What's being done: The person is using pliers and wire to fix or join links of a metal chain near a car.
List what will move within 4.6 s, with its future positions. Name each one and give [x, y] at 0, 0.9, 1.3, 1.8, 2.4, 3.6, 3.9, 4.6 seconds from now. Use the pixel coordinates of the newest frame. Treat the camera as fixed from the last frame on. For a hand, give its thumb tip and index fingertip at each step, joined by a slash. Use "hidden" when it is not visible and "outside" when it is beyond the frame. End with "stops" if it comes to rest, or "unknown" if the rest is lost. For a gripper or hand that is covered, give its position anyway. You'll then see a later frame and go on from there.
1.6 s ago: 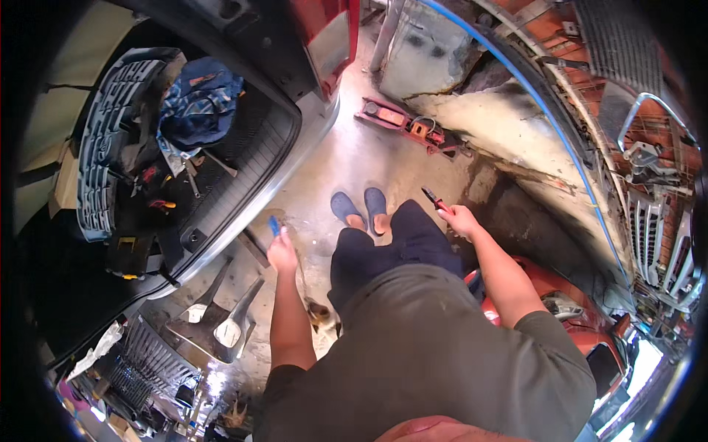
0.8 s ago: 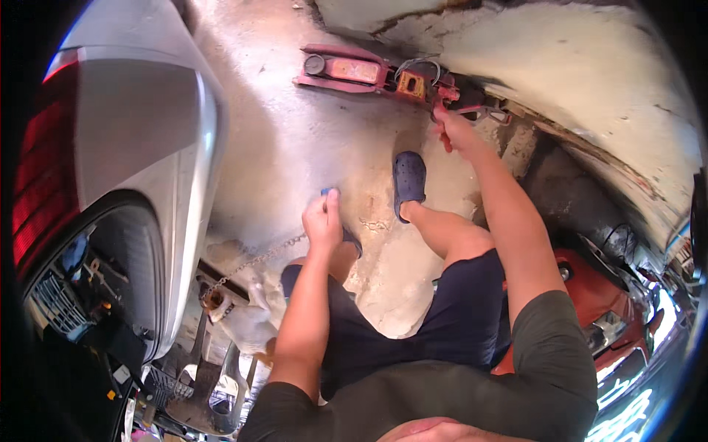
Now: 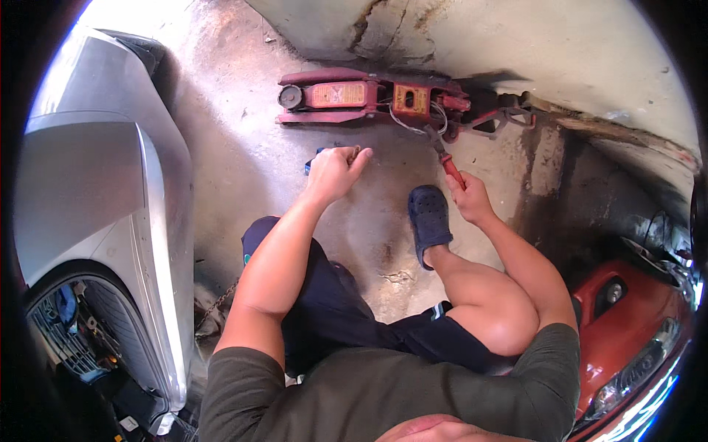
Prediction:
red-handled pliers: [446, 159] [448, 125] [451, 134] [446, 148] [409, 185] [425, 148] [397, 179] [371, 194]
chain leash with blue handle: [314, 162] [296, 164] [305, 169] [301, 164] [341, 155] [312, 166] [253, 166] [267, 167]
thin silver wire: [418, 126] [408, 83] [415, 85] [407, 124] stops
left hand: [369, 152]/[349, 168] [368, 148]/[350, 160] [388, 152]/[374, 159] [373, 151]/[360, 160] [346, 159]/[333, 167] [311, 118]/[306, 123] [293, 116]/[291, 119] [316, 95]/[317, 102]
right hand: [446, 179]/[451, 188] [462, 123]/[458, 141] [467, 135]/[465, 153] [457, 151]/[441, 162] [398, 198]/[405, 207] [431, 173]/[445, 167] [411, 213]/[433, 204] [381, 218]/[395, 223]

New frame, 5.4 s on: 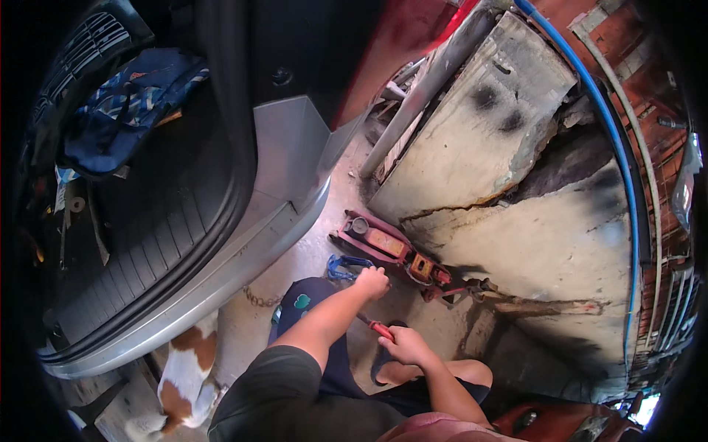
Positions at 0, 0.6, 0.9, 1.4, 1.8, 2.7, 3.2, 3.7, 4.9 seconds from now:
red-handled pliers: [377, 327] hidden hidden hidden [370, 384] [456, 345] [430, 315] [425, 315] [414, 315]
chain leash with blue handle: [345, 266] [415, 312] [416, 340] [440, 320] [433, 306] [427, 305] stops
left hand: [386, 291]/[380, 286] [438, 344]/[435, 344] [426, 379]/[423, 379] [455, 339]/[451, 340] [431, 334]/[428, 333] [404, 275]/[396, 280] [397, 272]/[401, 279] [400, 278]/[399, 281] [391, 267]/[398, 275]
right hand: [380, 340]/[388, 340] [379, 399]/[385, 393] [382, 402]/[383, 394] [381, 402]/[383, 400] [377, 399]/[381, 400] [463, 365]/[468, 357] [430, 326]/[428, 333] [424, 320]/[416, 328] [413, 327]/[413, 336]

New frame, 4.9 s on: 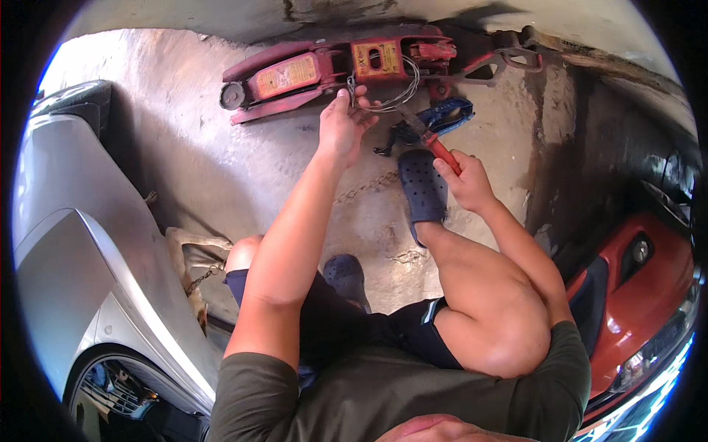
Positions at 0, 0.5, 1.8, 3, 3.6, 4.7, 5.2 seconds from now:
red-handled pliers: [429, 139] [433, 137] [452, 146] [453, 146] [446, 165] [463, 164] [463, 164]
thin silver wire: [386, 104] [381, 100] [392, 101] [391, 110] [399, 81] [416, 99] [413, 107]
left hand: [341, 90]/[364, 90] [341, 87]/[361, 87] [388, 109]/[386, 95] [397, 110]/[398, 136] [388, 103]/[389, 77] [403, 90]/[386, 105] [397, 95]/[379, 85]
right hand: [435, 164]/[446, 172] [436, 159]/[442, 173] [460, 174]/[458, 185] [456, 172]/[465, 174] [447, 184]/[456, 180] [443, 123]/[443, 121] [397, 118]/[390, 92]

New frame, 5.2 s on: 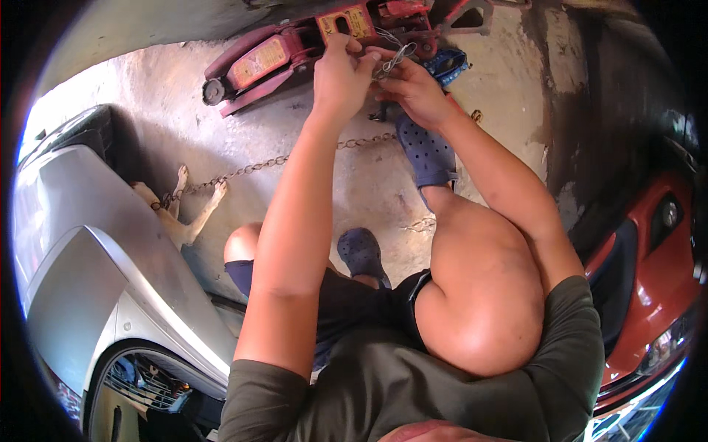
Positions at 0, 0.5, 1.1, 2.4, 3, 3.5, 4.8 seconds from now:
red-handled pliers: [444, 114] [444, 114] [444, 114] [444, 114] [444, 114] [446, 104] [362, 118]
thin silver wire: [387, 63] [390, 79] [380, 102] [340, 96] [321, 88] [323, 94] [320, 96]
left hand: [375, 55]/[356, 50] [385, 97]/[379, 85] [372, 116]/[365, 113] [321, 114]/[302, 89] [318, 101]/[330, 92] [326, 114]/[336, 108] [313, 131]/[324, 117]
right hand: [381, 80]/[370, 54] [412, 88]/[408, 97] [408, 107]/[400, 90] [373, 125]/[380, 123] [418, 127]/[410, 107] [454, 122]/[463, 116] [411, 145]/[390, 129]

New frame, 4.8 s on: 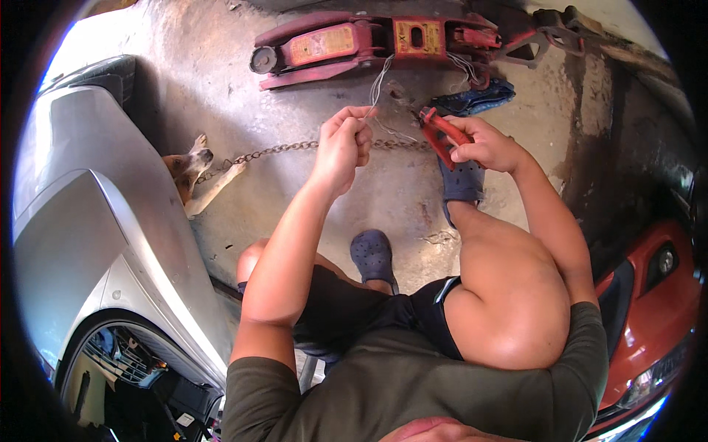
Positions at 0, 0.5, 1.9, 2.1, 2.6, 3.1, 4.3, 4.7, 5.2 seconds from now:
red-handled pliers: [433, 122] [405, 99] [403, 90] [394, 108] [396, 92] [406, 94] [414, 97] [425, 105] [425, 104]
left hand: [362, 124]/[374, 113] [363, 122]/[377, 112] [362, 105]/[369, 110] [351, 100]/[355, 104] [374, 109]/[386, 107] [359, 107]/[373, 110] [367, 85]/[372, 93] [362, 125]/[368, 142] [393, 138]/[398, 149]
right hand: [455, 158]/[435, 138] [413, 117]/[408, 116] [400, 116]/[414, 120] [402, 130]/[417, 141] [403, 112]/[419, 116] [404, 116]/[399, 117] [407, 120]/[421, 129] [411, 130]/[420, 140] [415, 130]/[428, 133]

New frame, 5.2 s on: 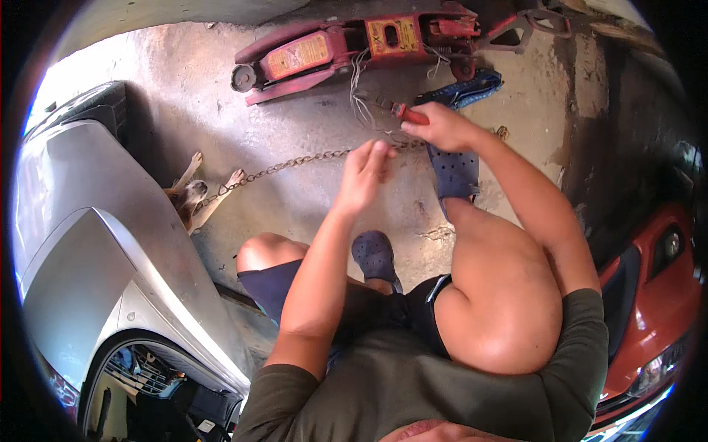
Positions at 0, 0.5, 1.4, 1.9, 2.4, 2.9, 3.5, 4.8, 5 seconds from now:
red-handled pliers: [400, 110] [395, 115] [400, 115] [397, 115] [394, 121] [392, 113] [392, 117] [475, 129] hidden
thin silver wire: [356, 99] [357, 98] [355, 102] [348, 98] [342, 99] [356, 95] [347, 98] [361, 77] [362, 77]
left hand: [379, 142]/[387, 152] [341, 134]/[334, 139] [312, 149]/[322, 135] [319, 93]/[317, 86] [333, 111]/[333, 128] [348, 126]/[344, 127] [327, 122]/[324, 116] [353, 79]/[378, 88] [353, 84]/[375, 88]
right hand: [402, 132]/[416, 132] [397, 135]/[409, 137] [402, 135]/[406, 140] [396, 136]/[394, 153] [391, 136]/[387, 153] [395, 131]/[411, 136] [390, 139]/[392, 149] [479, 149]/[478, 130] [476, 115]/[488, 93]

